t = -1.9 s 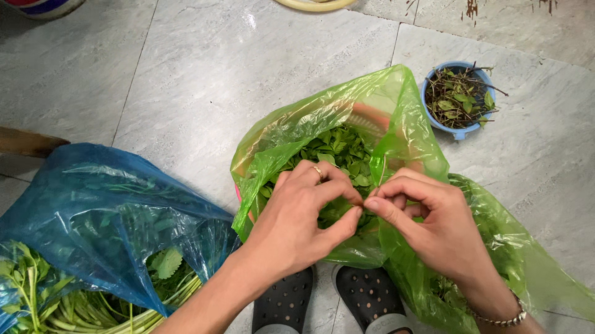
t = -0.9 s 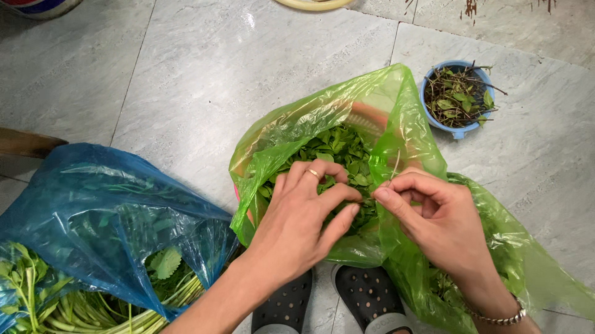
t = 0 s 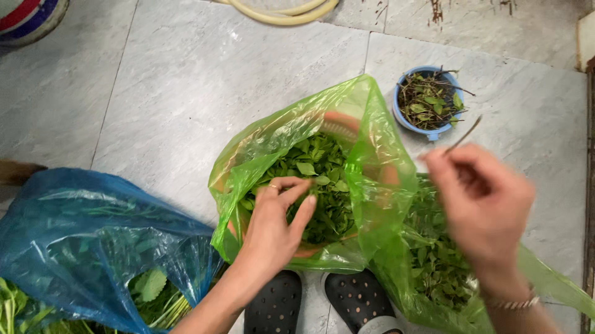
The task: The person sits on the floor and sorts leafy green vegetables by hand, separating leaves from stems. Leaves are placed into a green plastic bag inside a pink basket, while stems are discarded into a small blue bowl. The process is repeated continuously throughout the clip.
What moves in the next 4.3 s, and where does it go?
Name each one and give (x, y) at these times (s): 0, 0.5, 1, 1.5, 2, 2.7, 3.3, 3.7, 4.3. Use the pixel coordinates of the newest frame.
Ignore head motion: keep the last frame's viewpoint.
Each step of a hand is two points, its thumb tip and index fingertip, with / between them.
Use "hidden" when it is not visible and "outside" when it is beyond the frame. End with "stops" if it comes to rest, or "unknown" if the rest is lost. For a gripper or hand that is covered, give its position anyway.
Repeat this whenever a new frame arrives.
leafy green herb sprig: hidden hidden hidden hidden hidden (453, 285) (452, 275) (403, 243) (404, 249)
left hand: (312, 201)/(310, 181) (328, 232)/(339, 173) (311, 218)/(323, 179) (321, 186)/(318, 174) (301, 208)/(318, 166) (299, 232)/(319, 166) (338, 199)/(337, 193) (390, 248)/(388, 219) (382, 252)/(384, 227)
right hand: (427, 159)/(427, 164) (476, 128)/(472, 129) (465, 226)/(444, 241) (436, 284)/(437, 288) (437, 284)/(433, 293) (477, 295)/(457, 298) (467, 288)/(482, 317) (407, 273)/(420, 274) (399, 276)/(381, 276)

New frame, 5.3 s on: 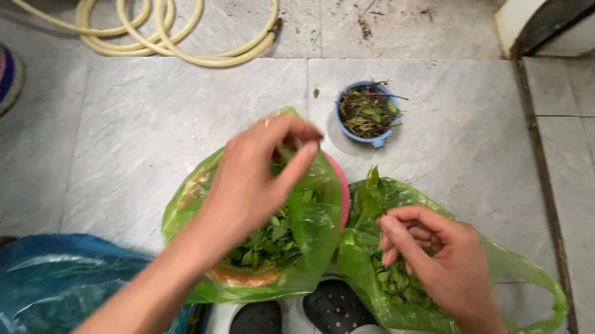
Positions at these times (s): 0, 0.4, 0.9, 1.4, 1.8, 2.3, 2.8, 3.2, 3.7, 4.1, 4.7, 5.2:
leafy green herb sprig: (375, 193) (314, 227) (294, 255) (300, 251) (307, 256) (295, 258) (301, 256) (310, 249) (304, 254) (315, 258) (305, 259) (386, 134)
left hand: (315, 148)/(321, 145) (275, 259)/(276, 245) (276, 271)/(280, 258) (260, 250)/(260, 246) (265, 276)/(269, 254) (270, 262)/(270, 255) (251, 245)/(258, 242) (281, 267)/(282, 252) (280, 256)/(282, 249) (287, 263)/(291, 248) (283, 259)/(282, 252) (248, 236)/(255, 220)
right hand: (385, 228)/(377, 228) (323, 262)/(322, 277) (311, 276)/(310, 283) (316, 271)/(312, 283) (319, 273)/(315, 284) (321, 271)/(319, 281) (319, 271)/(314, 283) (324, 264)/(317, 279) (323, 267)/(318, 282) (323, 268)/(317, 288) (323, 268)/(319, 289) (389, 139)/(375, 152)

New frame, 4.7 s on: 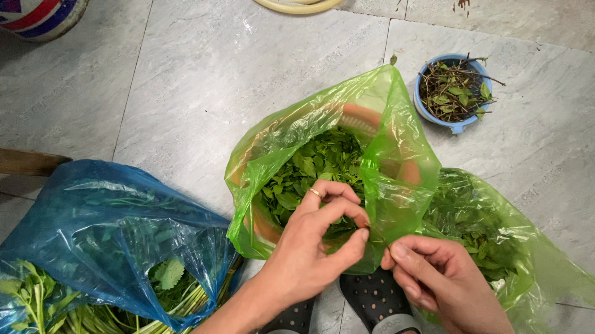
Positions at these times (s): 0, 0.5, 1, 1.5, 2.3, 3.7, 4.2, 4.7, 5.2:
leafy green herb sprig: (379, 238) (501, 116) hidden hidden hidden hidden hidden hidden hidden
small herb sprig: hidden hidden hidden hidden hidden hidden (455, 293) (488, 281) (508, 266)
left hand: (365, 234)/(364, 226) (314, 201)/(321, 186) (315, 214)/(312, 217) (318, 223)/(323, 218) (309, 227)/(314, 219) (332, 277)/(320, 284) (335, 283)/(325, 284) (325, 280)/(318, 281) (312, 262)/(314, 262)
right hand: (392, 251)/(381, 271) (506, 122)/(478, 135) (428, 70)/(429, 61) (372, 80)/(387, 62) (497, 85)/(483, 103) (444, 293)/(455, 315) (458, 303)/(456, 305) (512, 293)/(507, 295) (549, 277)/(542, 277)

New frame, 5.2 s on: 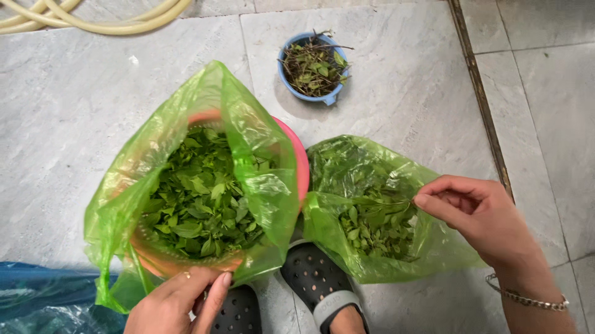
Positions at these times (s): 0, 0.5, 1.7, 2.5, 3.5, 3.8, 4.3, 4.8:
small herb sprig: (390, 205) (266, 222) (317, 38) (223, 217) (206, 220) (207, 221) (211, 224) (227, 212)
left hand: (223, 279)/(228, 278) (205, 241)/(207, 224) (226, 228)/(213, 223) (199, 227)/(190, 226) (184, 235)/(176, 229) (195, 234)/(196, 222) (195, 232)/(201, 228) (175, 220)/(191, 210)
right hand: (419, 200)/(416, 203) (309, 206)/(309, 213) (307, 49)/(317, 53) (242, 214)/(239, 213) (230, 209)/(227, 209) (222, 216)/(213, 212) (225, 218)/(219, 218) (235, 207)/(234, 210)

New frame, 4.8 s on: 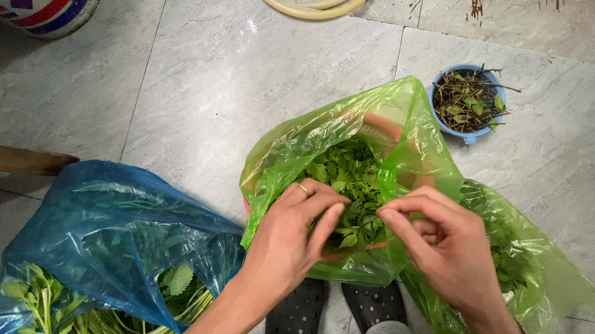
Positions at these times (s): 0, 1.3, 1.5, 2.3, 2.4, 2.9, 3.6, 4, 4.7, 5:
small herb sprig: (373, 217) (415, 204) hidden hidden hidden hidden hidden hidden hidden hidden
long dark-stemmed herb sprig: hidden hidden hidden hidden hidden hidden (506, 293) (535, 290) (464, 265) (433, 262)
left hand: (340, 209)/(348, 203) (355, 206)/(364, 222) (348, 209)/(343, 188) (322, 213)/(343, 193) (328, 211)/(349, 184) (319, 216)/(325, 200) (305, 213)/(328, 183) (326, 244)/(345, 177) (393, 227)/(397, 212) (402, 260)/(410, 251)
right hand: (384, 217)/(380, 219) (433, 206)/(429, 208) (546, 125)/(537, 138) (540, 274)/(529, 275) (514, 292)/(505, 298) (446, 318)/(463, 331) (536, 306)/(528, 304) (581, 308)/(570, 309) (548, 284)/(533, 283) (481, 270)/(465, 268)

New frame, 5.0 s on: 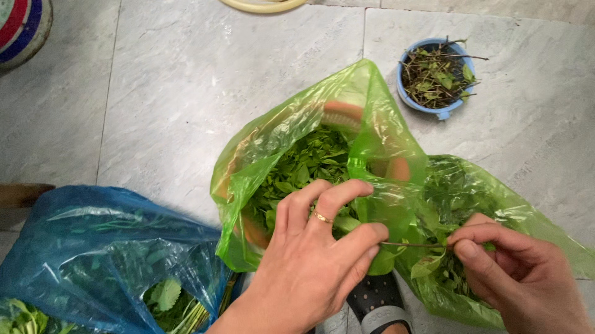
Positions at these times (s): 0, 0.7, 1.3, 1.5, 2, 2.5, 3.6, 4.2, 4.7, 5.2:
long dark-stemmed herb sprig: (409, 245) (375, 228) (380, 221) (377, 225) (372, 229) (369, 231) (368, 235) (371, 225) (362, 235) (369, 235)
left hand: (372, 249)/(378, 238) (335, 224)/(339, 227) (341, 223)/(348, 208) (353, 226)/(353, 220) (354, 232)/(354, 226) (329, 221)/(337, 205) (344, 235)/(348, 224) (311, 200)/(318, 193) (362, 245)/(353, 224) (358, 231)/(360, 228)
right hand: (461, 246)/(446, 246) (421, 241)/(416, 233) (420, 233)/(414, 229) (417, 238)/(413, 233) (411, 241)/(405, 237) (405, 239)/(402, 233) (394, 243)/(393, 241) (401, 237)/(399, 231) (388, 245)/(386, 235) (381, 240)/(378, 232)

